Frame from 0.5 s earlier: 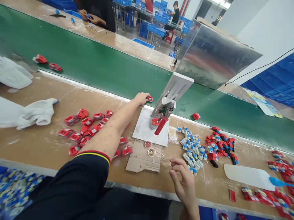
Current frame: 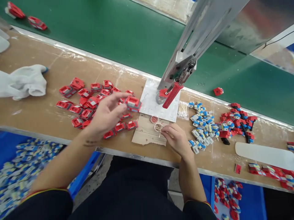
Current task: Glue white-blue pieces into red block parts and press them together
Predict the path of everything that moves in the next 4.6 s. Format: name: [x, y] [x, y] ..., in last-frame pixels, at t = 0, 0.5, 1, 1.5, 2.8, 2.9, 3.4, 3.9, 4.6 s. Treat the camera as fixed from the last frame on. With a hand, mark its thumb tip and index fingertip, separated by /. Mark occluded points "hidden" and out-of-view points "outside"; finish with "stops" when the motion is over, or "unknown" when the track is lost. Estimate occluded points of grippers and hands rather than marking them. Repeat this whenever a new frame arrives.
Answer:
red block part with grey stripes: [133, 104] [138, 115] [146, 128] [145, 130] stops
thin glue swab stick: [160, 132] [162, 129] [158, 125] [144, 125] [151, 126] [149, 127] [150, 125] [158, 127] [153, 127]
left hand: [129, 102]/[130, 94] [144, 118]/[144, 108] [151, 135]/[153, 125] [150, 136]/[151, 127] [151, 134]/[153, 128] stops
right hand: [161, 131]/[159, 131] [156, 128]/[156, 129] [168, 127]/[174, 129] [154, 126]/[160, 128] [157, 129]/[163, 134] [156, 129]/[163, 135] [159, 128]/[165, 134] [159, 127]/[162, 132] [159, 128]/[164, 134]

